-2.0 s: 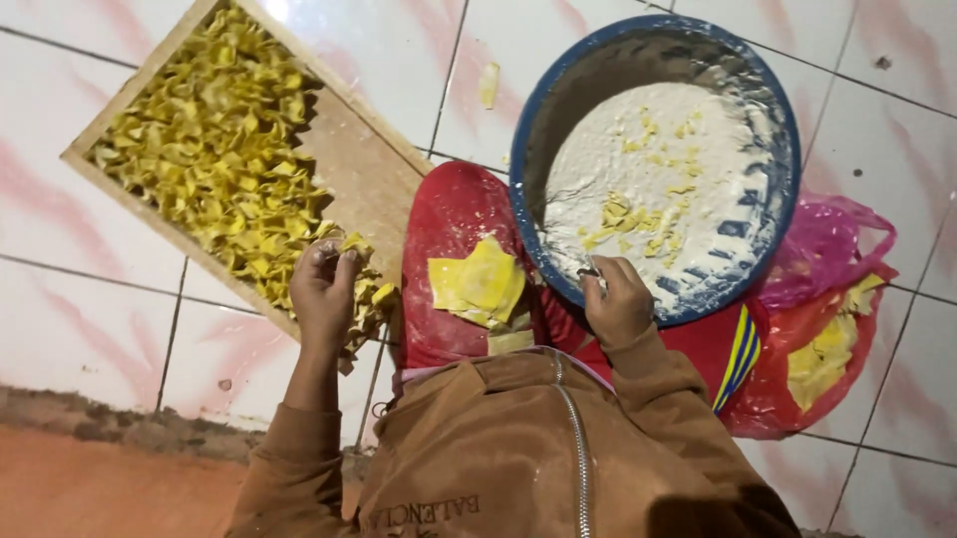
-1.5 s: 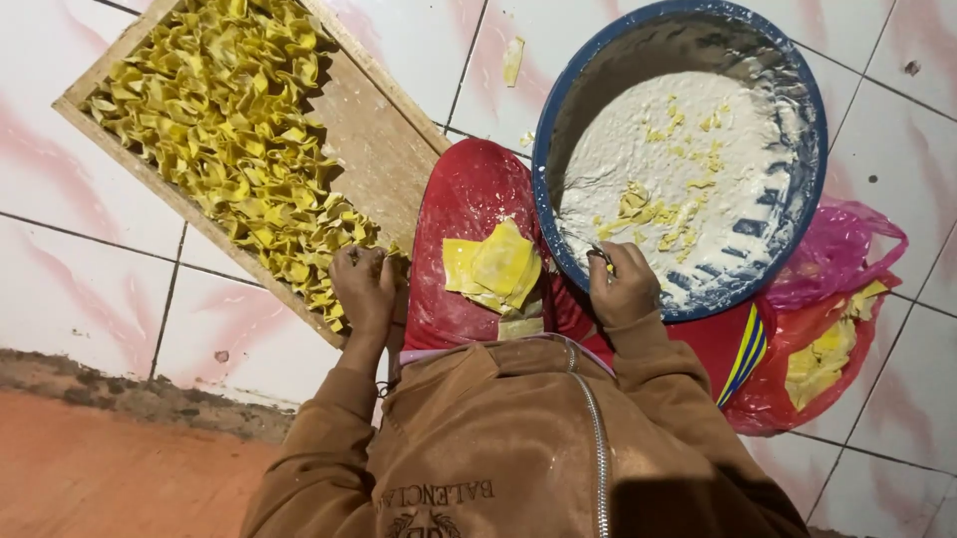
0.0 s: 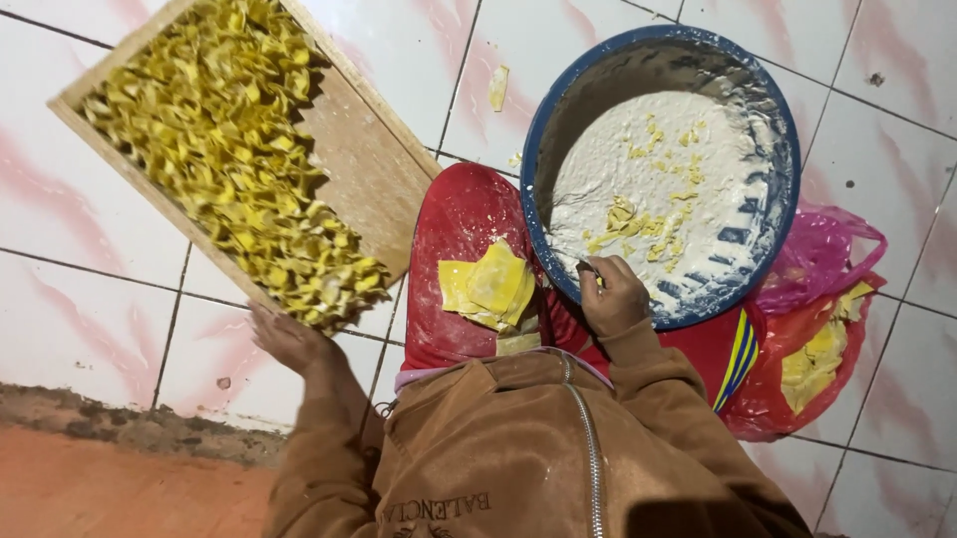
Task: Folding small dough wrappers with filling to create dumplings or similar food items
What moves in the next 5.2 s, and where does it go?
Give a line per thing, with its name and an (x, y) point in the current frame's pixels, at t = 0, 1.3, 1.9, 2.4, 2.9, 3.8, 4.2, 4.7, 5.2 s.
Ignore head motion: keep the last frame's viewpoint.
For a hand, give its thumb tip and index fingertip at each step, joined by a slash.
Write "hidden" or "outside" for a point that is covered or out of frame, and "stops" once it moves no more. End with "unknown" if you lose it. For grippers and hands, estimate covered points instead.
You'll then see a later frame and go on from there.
wooden tray of dumplings: (247, 161) (253, 166) (281, 228) (282, 232) (290, 218) stops
metal fork: (580, 265) (581, 268) (563, 257) (570, 253) (567, 248) (566, 245) (567, 245) (567, 243) (575, 246)
left hand: (273, 319)/(248, 303) (410, 280)/(385, 216) (400, 356)/(378, 297) (390, 341)/(379, 301) (364, 219)/(356, 202) (361, 245)/(353, 231) (339, 237)/(325, 220) (330, 228)/(320, 213) (353, 248)/(350, 233)
right hand: (589, 270)/(586, 265) (583, 270)/(580, 267) (570, 266)/(569, 266) (571, 261)/(569, 260) (572, 257)/(569, 256) (575, 256)/(572, 256) stops

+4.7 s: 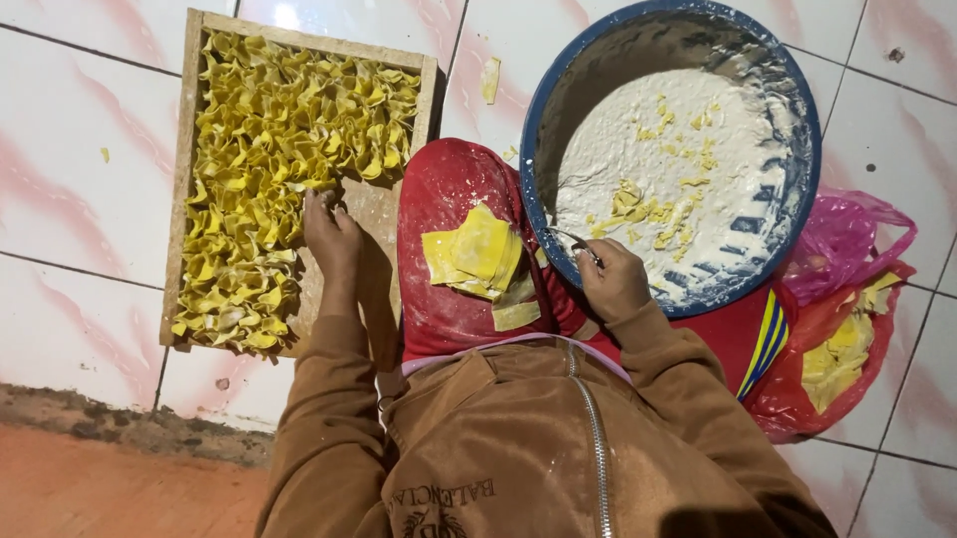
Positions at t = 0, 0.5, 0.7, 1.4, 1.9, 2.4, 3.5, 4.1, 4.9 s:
metal fork: (577, 242) (585, 244) (619, 245) (601, 296) (624, 271) (621, 268) (515, 297) (532, 307) (518, 274)
yellow dough wrapper: hidden hidden (480, 250) (501, 248) (498, 246) (494, 248) (452, 258) (494, 276) (510, 303)
left hand: (339, 213)/(331, 198) (360, 232)/(358, 217) (433, 262)/(436, 267) (508, 283)/(509, 276) (501, 275)/(500, 267) (500, 277)/(498, 274) (419, 253)/(432, 232) (481, 266)/(491, 262) (496, 286)/(504, 301)
right hand: (583, 253)/(580, 254) (590, 253)/(586, 252) (626, 255)/(618, 253) (604, 305)/(606, 314) (639, 289)/(632, 281) (636, 284)/(628, 274) (519, 305)/(523, 298) (528, 318)/(522, 324) (530, 282)/(522, 271)

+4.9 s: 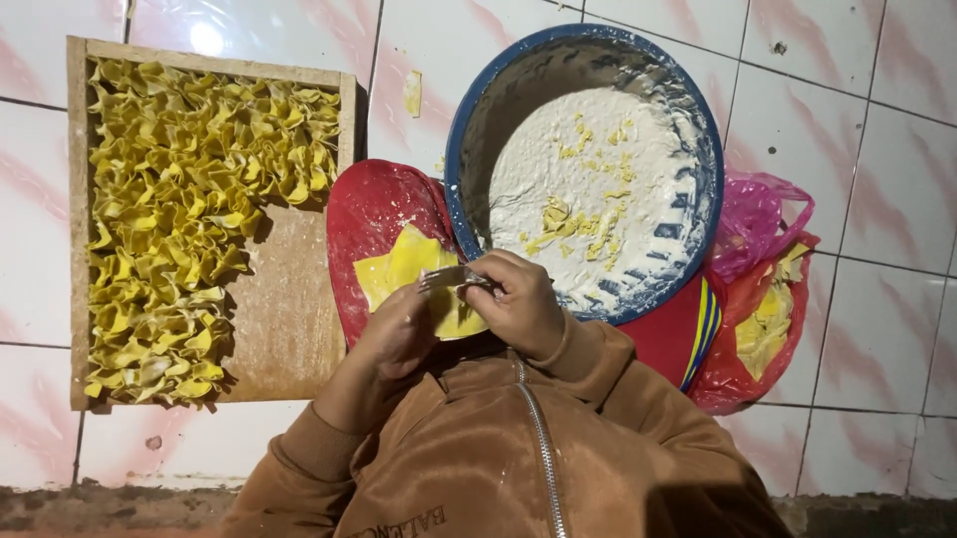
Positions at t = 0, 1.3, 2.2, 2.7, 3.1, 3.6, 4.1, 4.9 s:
metal fork: (456, 278) (467, 267) (450, 299) (569, 271) (568, 290) (558, 282) (527, 274) (552, 280)
yellow dough wrapper: (452, 308) (433, 275) (395, 254) (421, 261) (434, 262) (470, 255) (492, 262) (482, 252)
left hand: (436, 292)/(445, 306) (428, 256)/(431, 263) (370, 261)/(371, 255) (396, 261)/(393, 260) (404, 259)/(401, 268) (442, 251)/(441, 260) (460, 251)/(466, 250) (450, 234)/(454, 256)
right hand: (469, 284)/(460, 274) (469, 277)/(471, 267) (480, 302)/(461, 296) (592, 279)/(582, 279) (585, 295)/(588, 300) (575, 295)/(569, 288) (551, 289)/(541, 279) (568, 287)/(572, 276)

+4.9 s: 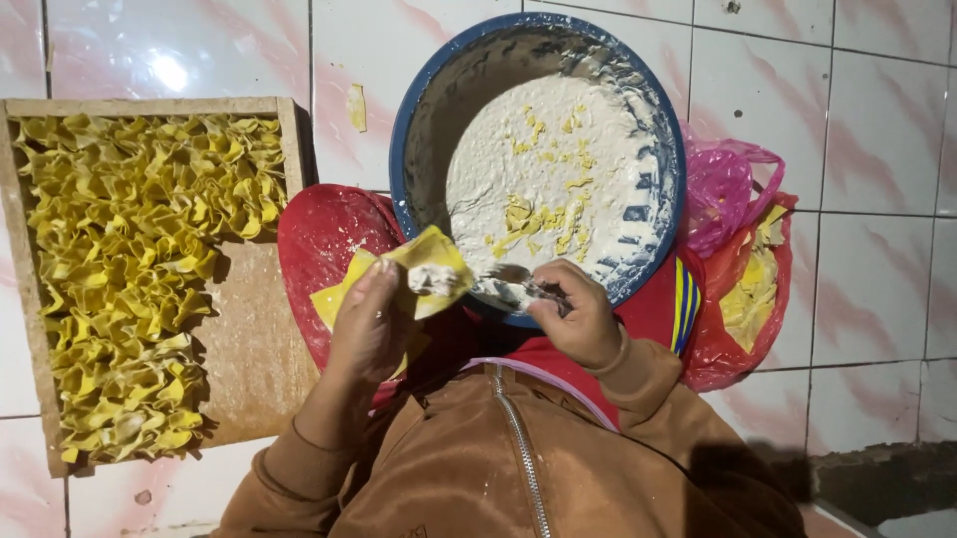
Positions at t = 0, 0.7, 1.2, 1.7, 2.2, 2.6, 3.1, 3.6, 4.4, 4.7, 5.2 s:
metal fork: (511, 290) (496, 322) (493, 328) (522, 301) (507, 328) (531, 285) (516, 292) (473, 302) (524, 270) (528, 261) (527, 269)
yellow dough wrapper: (429, 275) (459, 295) (460, 315) (466, 296) (471, 310) (472, 306) (479, 304) (459, 315) (204, 259) (226, 247) hidden
left hand: (393, 262)/(401, 284) (423, 268)/(460, 283) (444, 283)/(470, 305) (446, 310)/(456, 285) (468, 309)/(466, 290) (457, 312)/(461, 292) (476, 314)/(466, 295) (466, 317)/(454, 280) (247, 254)/(234, 256) (241, 253)/(212, 250) (398, 319)/(401, 308)
right hand: (529, 295)/(532, 283) (495, 304)/(491, 295) (483, 320)/(475, 298) (490, 291)/(489, 286) (480, 304)/(475, 302) (513, 286)/(501, 271) (498, 297)/(499, 299) (459, 312)/(469, 293) (514, 284)/(503, 273) (553, 276)/(537, 263) (552, 279)/(544, 279)

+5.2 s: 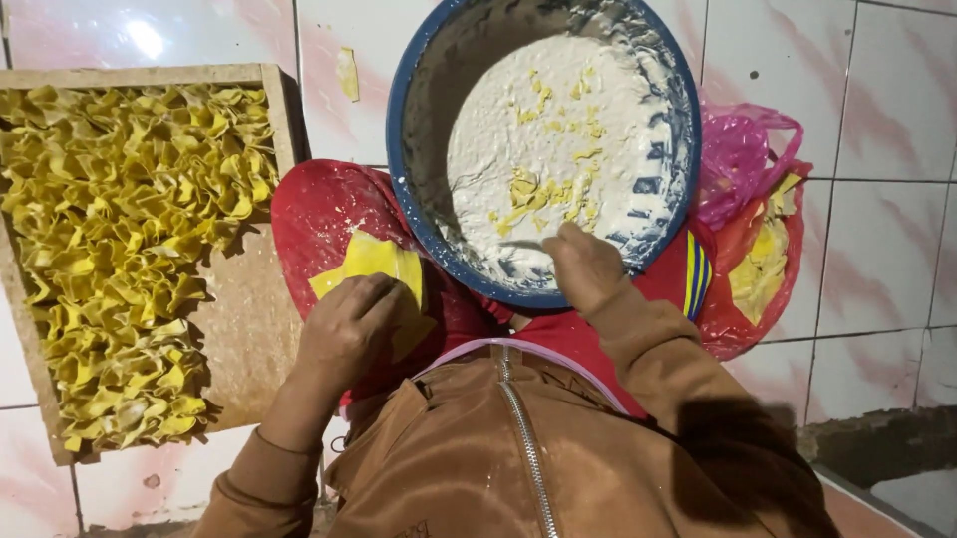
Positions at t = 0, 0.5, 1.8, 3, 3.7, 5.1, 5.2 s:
metal fork: (529, 245) (527, 263) (491, 284) (491, 255) (535, 255) (506, 305) (508, 296)
yellow dough wrapper: (380, 266) (380, 274) (454, 282) (453, 272) (407, 255) (461, 305) (462, 296)
left hand: (398, 302)/(400, 290) (373, 289)/(373, 286) (426, 264)/(435, 276) (429, 263)/(429, 267) (362, 256)/(386, 253) (447, 285)/(472, 262) (455, 303)/(471, 276)
right hand: (556, 255)/(547, 255) (544, 264)/(544, 269) (476, 297)/(462, 289) (526, 269)/(502, 244) (553, 273)/(539, 253) (502, 309)/(493, 291) (505, 296)/(497, 282)

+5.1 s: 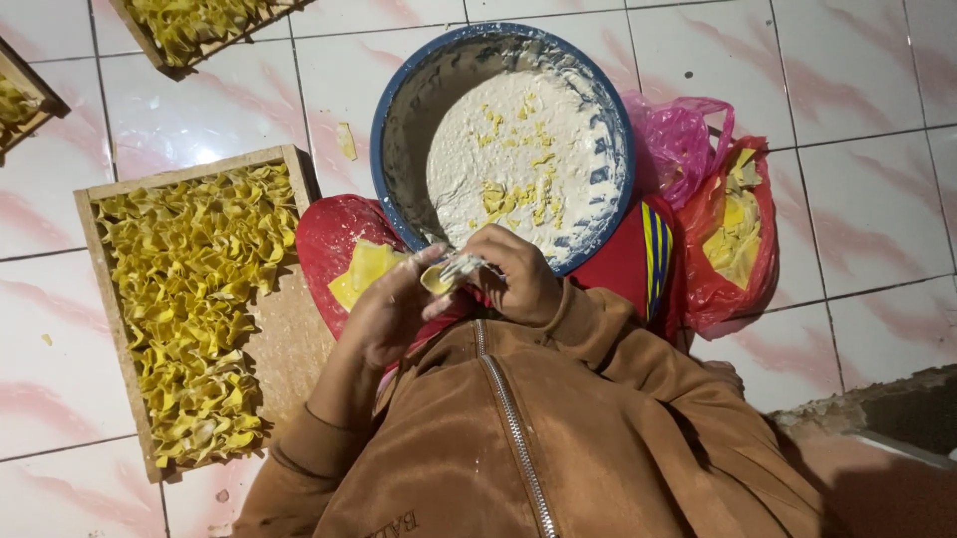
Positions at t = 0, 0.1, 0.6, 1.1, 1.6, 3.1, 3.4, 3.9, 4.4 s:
metal fork: (467, 266) (469, 261) (475, 259) (478, 256) (450, 271) (487, 241) (489, 242) (493, 243) (505, 235)
yellow dough wrapper: (438, 278) (439, 272) (437, 273) (453, 274) (443, 282) (263, 292) (258, 275) (264, 271) hidden
left hand: (421, 260)/(445, 247) (431, 275)/(446, 258) (437, 277)/(437, 259) (447, 282)/(443, 271) (443, 292)/(423, 247) (287, 287)/(263, 287) (277, 278)/(254, 267) (290, 273)/(262, 269) (388, 283)/(381, 279)
right hand: (462, 268)/(455, 258) (466, 260)/(460, 253) (476, 261)/(461, 247) (476, 269)/(474, 276) (449, 274)/(448, 267) (479, 248)/(473, 240) (480, 246)/(475, 240) (484, 246)/(477, 237) (527, 245)/(518, 239)

